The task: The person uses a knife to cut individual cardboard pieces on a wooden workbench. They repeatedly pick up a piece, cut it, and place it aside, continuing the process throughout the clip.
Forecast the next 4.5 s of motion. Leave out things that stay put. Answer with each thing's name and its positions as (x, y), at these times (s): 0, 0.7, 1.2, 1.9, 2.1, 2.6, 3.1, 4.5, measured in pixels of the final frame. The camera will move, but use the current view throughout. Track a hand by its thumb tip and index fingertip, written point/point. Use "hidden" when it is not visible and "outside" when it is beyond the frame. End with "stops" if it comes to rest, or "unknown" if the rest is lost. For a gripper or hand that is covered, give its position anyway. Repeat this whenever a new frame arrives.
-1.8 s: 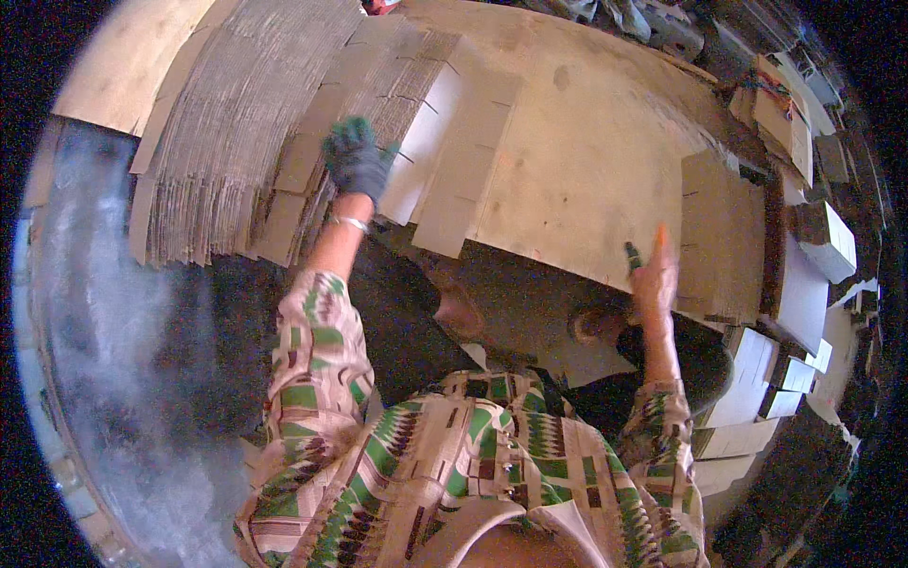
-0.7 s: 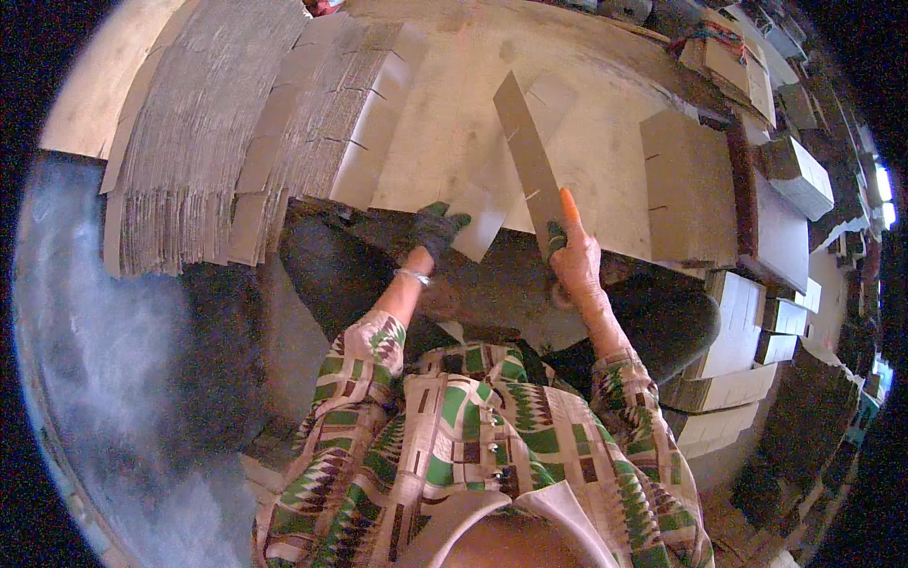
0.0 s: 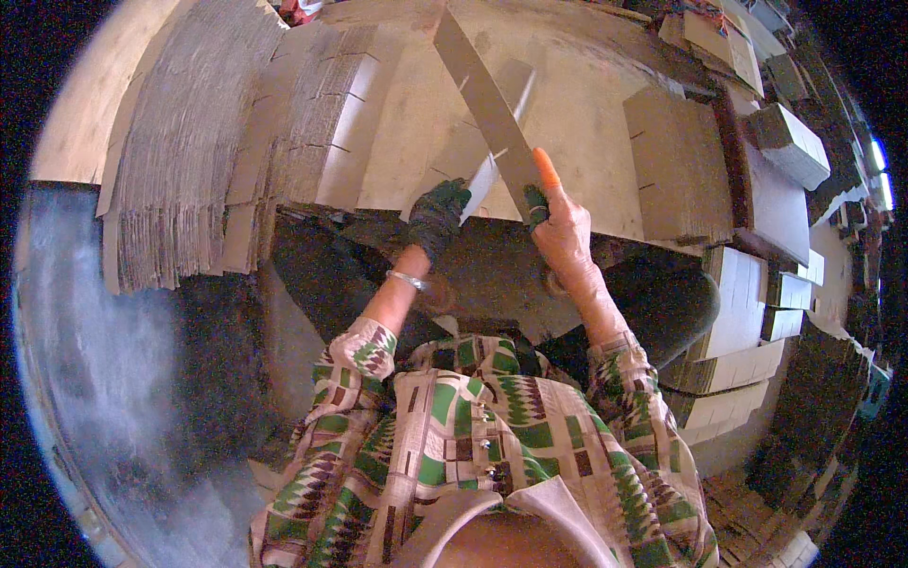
long slotted cardboard strip: (485, 145) (515, 194) (543, 173) (535, 215) (503, 226) (522, 190) (514, 169) (479, 220)
short slotted cardboard strip: (491, 114) (494, 154) (478, 164) (502, 211) (468, 207) (443, 238) (414, 219) (399, 214)
long slotted cardboard strip: hidden (464, 152) (492, 136) (504, 142) (512, 128) (492, 144) (464, 149) (444, 159)
short slotted cardboard strip: hidden hidden hidden hidden hidden (659, 160) (654, 141) (519, 127)
left hand: (468, 207)/(465, 194) (420, 206)/(405, 200) (429, 204)/(426, 198) (470, 171)/(434, 139) (470, 166)/(460, 152) (475, 172)/(454, 139) (516, 177)/(509, 170) (473, 130)/(469, 133)
right hand: (542, 208)/(541, 153) (526, 180)/(520, 131) (516, 213)/(500, 158) (559, 203)/(548, 164) (532, 215)/(519, 195) (647, 179)/(658, 161) (682, 190)/(685, 170) (555, 187)/(543, 134)

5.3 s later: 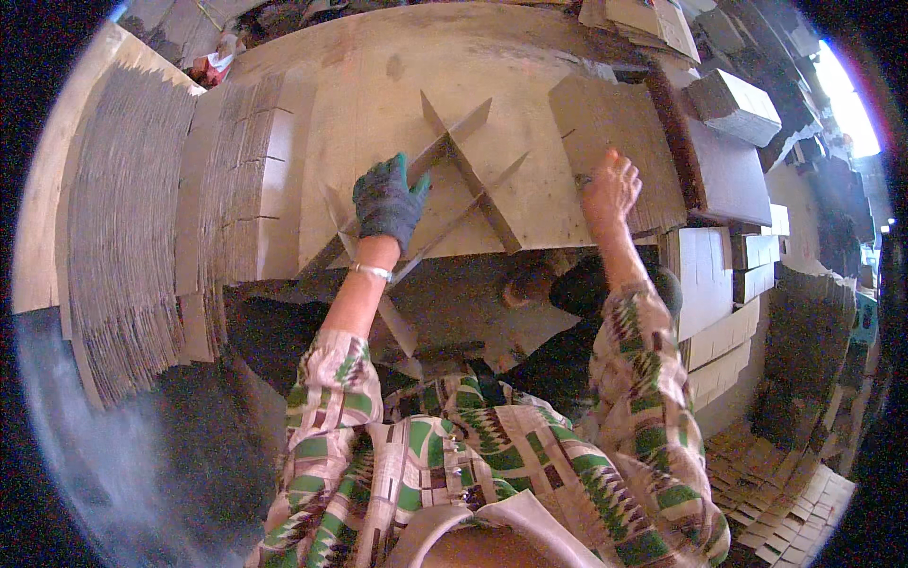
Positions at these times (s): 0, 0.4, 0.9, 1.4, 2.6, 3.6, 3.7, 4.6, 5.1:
long slotted cardboard strip: (457, 220) (444, 227) (443, 225) (440, 219) (273, 159) (202, 213) (202, 213) hidden hidden
short slotted cardboard strip: (369, 273) (363, 255) (381, 255) (376, 236) hidden hidden hidden hidden hidden
short slotted cardboard strip: (470, 173) (470, 173) (484, 161) (480, 158) hidden hidden hidden hidden hidden
short slotted cardboard strip: (592, 149) (591, 153) (450, 170) (415, 171) hidden hidden hidden hidden hidden
long slotted cardboard strip: hidden hidden hidden hidden hidden (285, 185) (287, 185) (444, 172) (450, 183)
short slotted cardboard strip: hidden hidden hidden hidden (595, 153) (595, 152) (595, 154) (394, 197) (379, 181)
long slotted cardboard strip: hidden hidden hidden hidden hidden hidden hidden (280, 187) (295, 170)
left hand: (418, 179)/(393, 159) (418, 249)/(402, 221) (431, 241)/(422, 242) (433, 235)/(427, 235) (289, 154)/(287, 156) (282, 232)/(260, 215) (279, 232)/(263, 217) (371, 219)/(330, 196) (291, 218)/(279, 214)
right hand: (593, 178)/(601, 147) (620, 173)/(620, 160) (489, 229)/(482, 172) (460, 223)/(440, 176) (413, 204)/(414, 195) (627, 188)/(633, 168) (630, 185)/(635, 169) (462, 230)/(435, 180) (432, 211)/(408, 165)

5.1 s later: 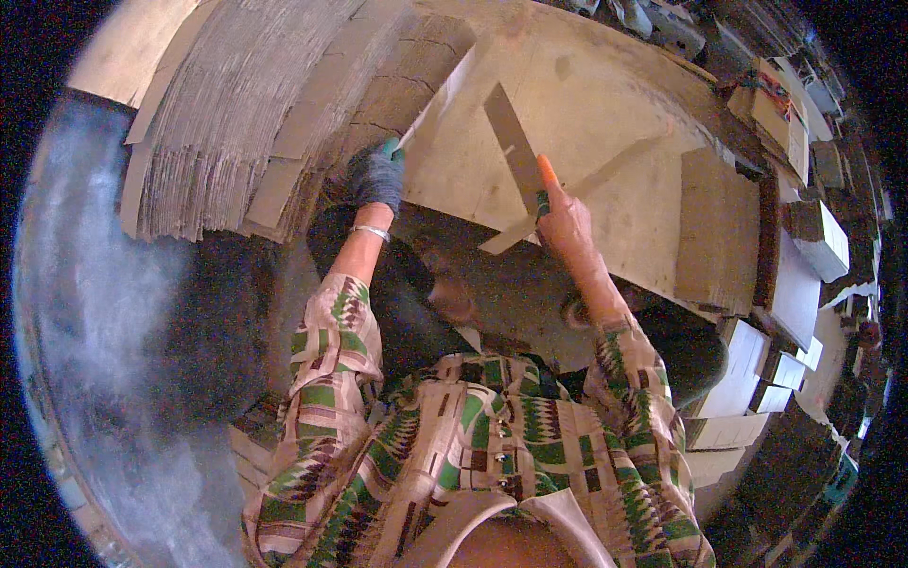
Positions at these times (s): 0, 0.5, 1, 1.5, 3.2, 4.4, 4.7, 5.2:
long slotted cardboard strip: (575, 192) (583, 214) (585, 207) (589, 234) (546, 206) (546, 215) (538, 219) (550, 219)
short slotted cardboard strip: (519, 159) (520, 177) (522, 182) (528, 207) (466, 214) (470, 218) (466, 213) (477, 212)
long slotted cardboard strip: (430, 111) (433, 76) (540, 156) (550, 165) (511, 160) (513, 160) (513, 160) (524, 160)
short slotted cardboard strip: hidden hidden hidden (702, 225) (601, 150) (598, 166) (594, 168) (601, 176)
left hand: (404, 154)/(393, 145) (394, 136)/(384, 136) (479, 191)/(482, 183) (503, 201)/(496, 197) (564, 206)/(558, 201) (577, 180)/(569, 165) (563, 206)/(562, 207) (529, 237)/(516, 218)
right hand: (546, 210)/(545, 157) (549, 231)/(545, 174) (547, 232)/(540, 178) (546, 247)/(536, 202) (613, 220)/(626, 171) (616, 206)/(615, 171) (608, 213)/(607, 169) (698, 257)/(715, 247)

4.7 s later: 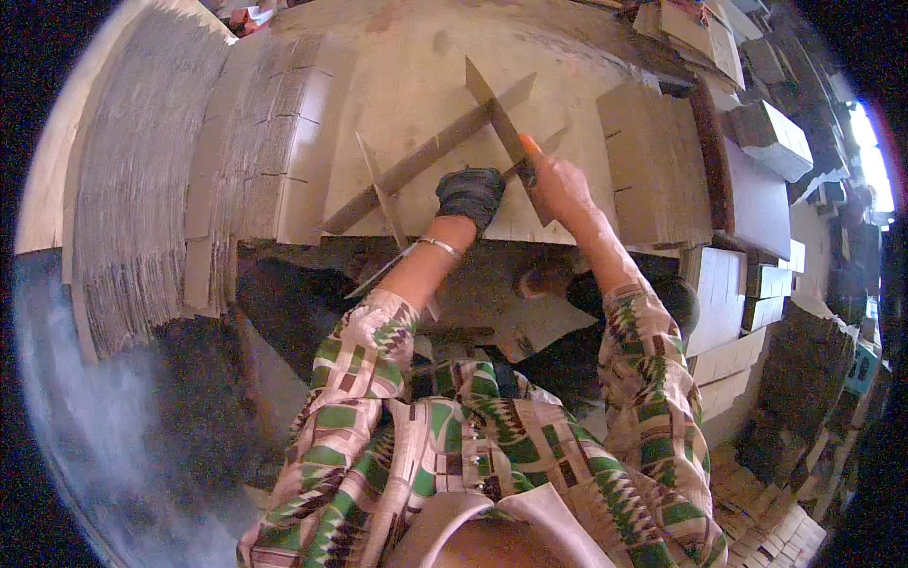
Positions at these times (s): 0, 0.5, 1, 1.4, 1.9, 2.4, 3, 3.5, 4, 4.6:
long slotted cardboard strip: (468, 204) (480, 203) (475, 200) (482, 194) (478, 192) (486, 192) (486, 167) (220, 134) (222, 178) (222, 169)
short slotted cardboard strip: (392, 223) (397, 219) (416, 222) (412, 200) (411, 200) (417, 228) hidden hidden hidden hidden
long slotted cardboard strip: (426, 156) (433, 153) (428, 151) (436, 148) (437, 146) (443, 139) hidden hidden hidden hidden
short slotted cardboard strip: (509, 139) (518, 145) (507, 121) (528, 138) (526, 134) (519, 137) hidden hidden hidden hidden
short slotted cardboard strip: hidden (633, 160) (539, 131) (465, 147) (459, 143) (455, 155) hidden hidden hidden hidden
long slotted cardboard strip: hidden hidden hidden hidden hidden hidden hidden (326, 157) (326, 157) (342, 125)
short slotted cardboard strip: hidden hidden hidden hidden hidden hidden hidden hidden (634, 172) (624, 145)
left hand: (489, 185)/(489, 186) (461, 226)/(445, 211) (461, 210)/(455, 210) (475, 203)/(464, 208) (472, 207)/(464, 208) (444, 146)/(439, 132) (471, 210)/(457, 195) (239, 128)/(229, 117) (268, 165)/(236, 153) (341, 187)/(336, 178)
right hand: (536, 179)/(522, 136) (644, 195)/(661, 180) (574, 200)/(585, 140) (512, 214)/(498, 159) (502, 210)/(492, 156) (491, 214)/(477, 168) (502, 197)/(507, 171) (467, 207)/(466, 193) (552, 203)/(560, 175) (628, 190)/(632, 161)

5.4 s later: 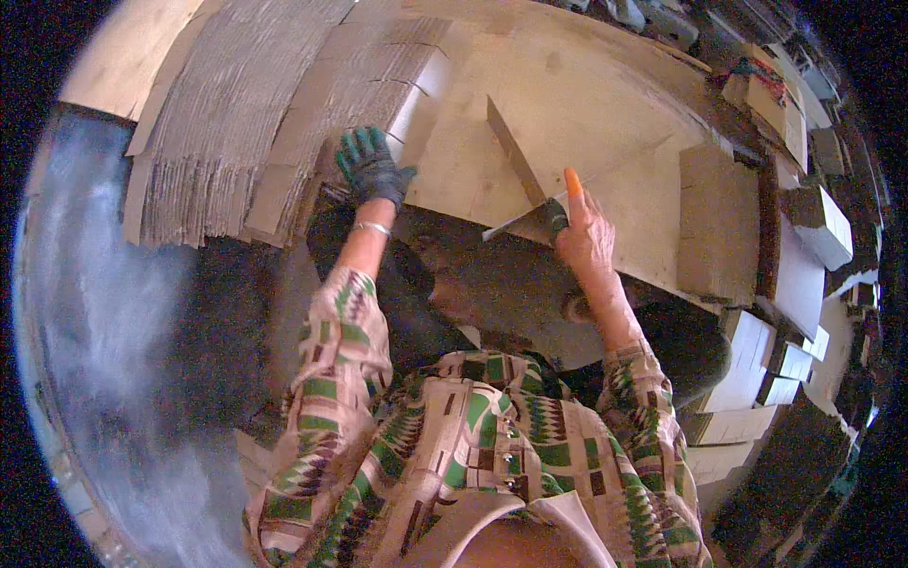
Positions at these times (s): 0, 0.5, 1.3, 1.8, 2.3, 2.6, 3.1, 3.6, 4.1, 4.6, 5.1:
long slotted cardboard strip: (570, 192) (574, 188) (570, 236) (552, 221) (554, 210) (549, 211) (554, 210) (557, 211) (562, 210) (555, 218) (554, 221)
short slotted cardboard strip: (525, 173) (511, 142) (543, 238) (477, 246) (465, 213) (463, 223) (461, 213) (467, 211) (466, 211) (462, 206) (469, 216)
long slotted cardboard strip: (407, 116) (457, 135) (559, 144) (526, 168) (515, 167) stops
short slotted cardboard strip: hidden hidden hidden (698, 217) (705, 208) (737, 176) (597, 142) (599, 142) (601, 140) (604, 149) (598, 158)
left hand: (416, 163)/(383, 130) (440, 165)/(438, 160) (537, 164)/(523, 147) (514, 182)/(498, 149) (564, 208)/(557, 206) (560, 206)/(554, 207) (560, 207)/(552, 209) (571, 159)/(560, 140) (549, 154)/(541, 161) (544, 153)/(542, 155) (546, 149)/(540, 153)
right hand: (571, 219)/(573, 169) (550, 211)/(544, 156) (590, 234)/(583, 205) (617, 226)/(633, 186) (712, 253)/(719, 241) (721, 254)/(731, 231) (604, 226)/(620, 174) (607, 232)/(625, 177) (607, 230)/(628, 181) (608, 235)/(620, 179) (605, 226)/(612, 174)

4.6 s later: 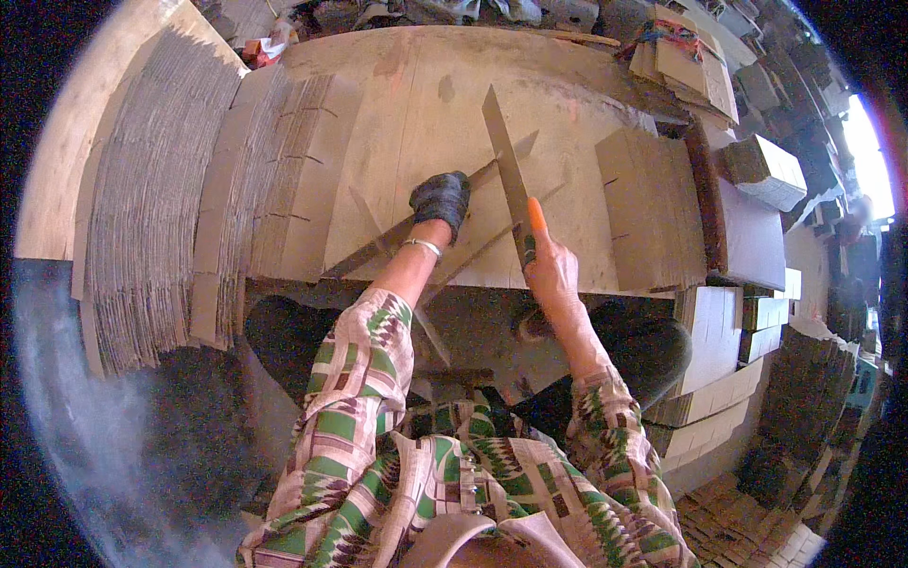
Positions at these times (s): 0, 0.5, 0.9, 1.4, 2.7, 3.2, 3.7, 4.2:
long slotted cardboard strip: (482, 251) (483, 254) (487, 249) (494, 236) (481, 248) (476, 248) (470, 259) (477, 255)
short slotted cardboard strip: (390, 263) (398, 270) (416, 278) (406, 263) (412, 251) (410, 252) (416, 280) (417, 283)
short slotted cardboard strip: (511, 177) (507, 187) (514, 181) (517, 183) (530, 196) (519, 191) stops
short slotted cardboard strip: hidden hidden hidden (623, 208) (481, 197) (462, 197) (459, 205) (461, 212)
left hand: (459, 187)/(459, 189) (461, 183)/(457, 186) (481, 189)/(469, 181) (496, 236)/(490, 238) (461, 262)/(459, 261) (465, 260)/(460, 262) (436, 204)/(432, 199) (432, 199)/(416, 193)
right hand: (538, 256)/(537, 199) (534, 247)/(529, 194) (549, 233)/(539, 184) (547, 228)/(539, 178) (515, 275)/(520, 213) (505, 272)/(495, 211) (501, 277)/(490, 218) (502, 278)/(493, 222)

